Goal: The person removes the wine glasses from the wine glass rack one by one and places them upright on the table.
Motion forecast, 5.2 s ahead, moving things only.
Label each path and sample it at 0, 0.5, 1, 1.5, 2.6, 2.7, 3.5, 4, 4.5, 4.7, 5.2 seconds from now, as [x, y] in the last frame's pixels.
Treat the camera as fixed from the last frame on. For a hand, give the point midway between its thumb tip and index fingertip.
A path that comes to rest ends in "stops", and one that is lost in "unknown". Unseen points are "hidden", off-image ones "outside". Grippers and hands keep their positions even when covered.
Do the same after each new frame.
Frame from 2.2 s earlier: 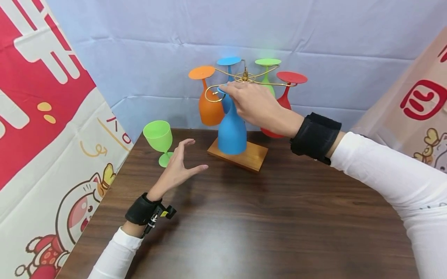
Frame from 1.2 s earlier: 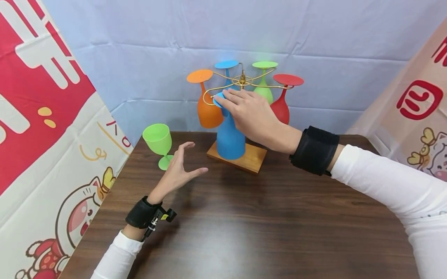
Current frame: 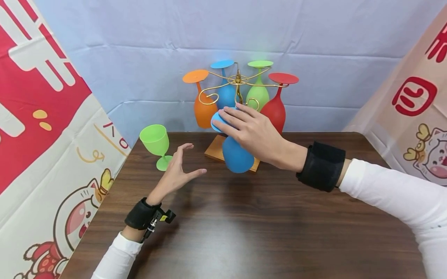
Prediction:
blue plastic wine glass: [236, 148] [245, 154] [256, 158] [266, 160] [256, 176] [252, 177] [239, 169] [234, 169] [228, 174] [227, 177] [226, 181]
left hand: [203, 158] [203, 158] [203, 157] [204, 158] [205, 159] [205, 158] [209, 162] [215, 168] [222, 174] [224, 175] [226, 179]
right hand: [227, 129] [237, 134] [253, 138] [274, 129] [279, 149] [278, 154] [267, 166] [260, 170] [253, 174] [252, 176] [251, 181]

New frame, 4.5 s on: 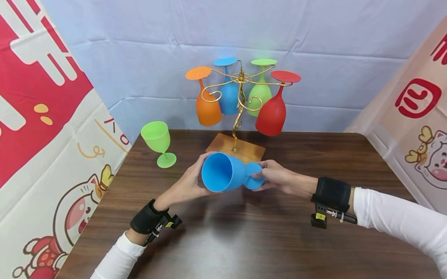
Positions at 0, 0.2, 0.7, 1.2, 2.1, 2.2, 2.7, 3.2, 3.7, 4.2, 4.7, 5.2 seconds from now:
blue plastic wine glass: [229, 173] [228, 175] [227, 179] [227, 183] [220, 179] [218, 178] [214, 171] [204, 158] [195, 155] [186, 153] [180, 151] [176, 150]
left hand: [223, 173] [226, 174] [228, 178] [229, 181] [222, 175] [221, 175] [216, 168] [207, 155] [200, 150] [191, 147] [184, 146] [180, 147]
right hand: [254, 173] [254, 175] [252, 180] [249, 185] [240, 186] [239, 186] [242, 187] [244, 187] [242, 187] [244, 190] [246, 191] [251, 188]

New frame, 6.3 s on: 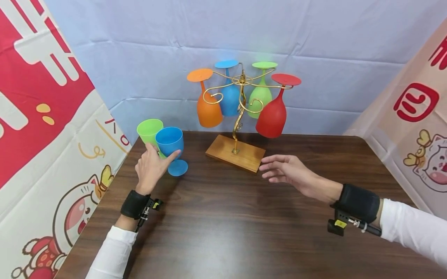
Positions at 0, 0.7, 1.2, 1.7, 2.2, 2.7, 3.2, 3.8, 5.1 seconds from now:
left hand: [174, 153] [195, 166] [202, 181] [203, 183] [205, 181] [207, 180] [208, 178] [209, 181] [211, 185]
right hand: [270, 163] [317, 105] [296, 74] [276, 82] [277, 87] [283, 88] [279, 88] [274, 84] [273, 83]

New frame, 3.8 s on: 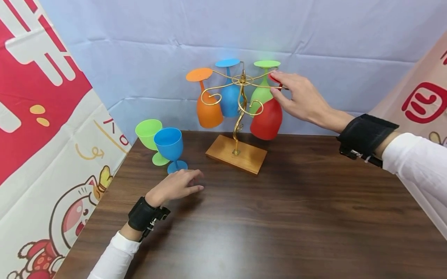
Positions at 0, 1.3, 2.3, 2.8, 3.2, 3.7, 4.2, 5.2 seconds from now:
red plastic wine glass: [269, 115] [271, 115] [272, 118] [270, 118] [270, 118] [272, 119] [273, 119] [276, 122]
left hand: [208, 183] [210, 187] [212, 191] stops
right hand: [276, 84] [275, 83] [279, 83] [276, 78] [278, 77] [276, 79] [279, 79] [286, 87]

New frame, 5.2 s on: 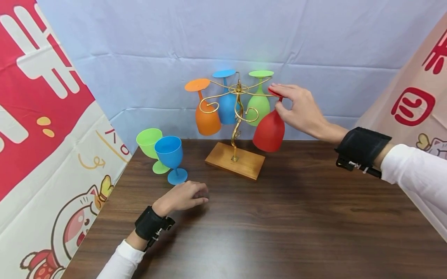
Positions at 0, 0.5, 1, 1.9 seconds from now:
red plastic wine glass: [271, 127] [268, 125] [264, 123] [263, 121]
right hand: [278, 95] [267, 93] [265, 87] [273, 83]

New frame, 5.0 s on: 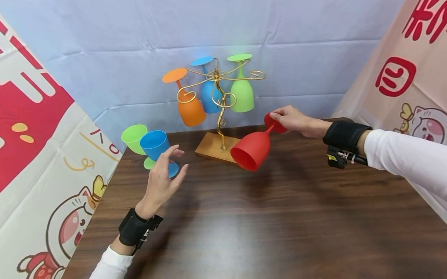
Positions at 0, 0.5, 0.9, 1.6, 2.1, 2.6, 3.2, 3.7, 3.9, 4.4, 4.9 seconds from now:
red plastic wine glass: [256, 146] [249, 154] [250, 158] [242, 166] [241, 169] [238, 171] [236, 170] [232, 178] [230, 178] [220, 176] [212, 177]
left hand: [189, 157] [192, 159] [195, 159] [204, 163] [208, 164] [215, 170] [221, 177] [225, 183] [225, 183] [218, 175] [216, 175]
right hand: [274, 119] [268, 128] [269, 132] [260, 140] [260, 144] [258, 147] [258, 150] [252, 158] [249, 162] [242, 174] [237, 185]

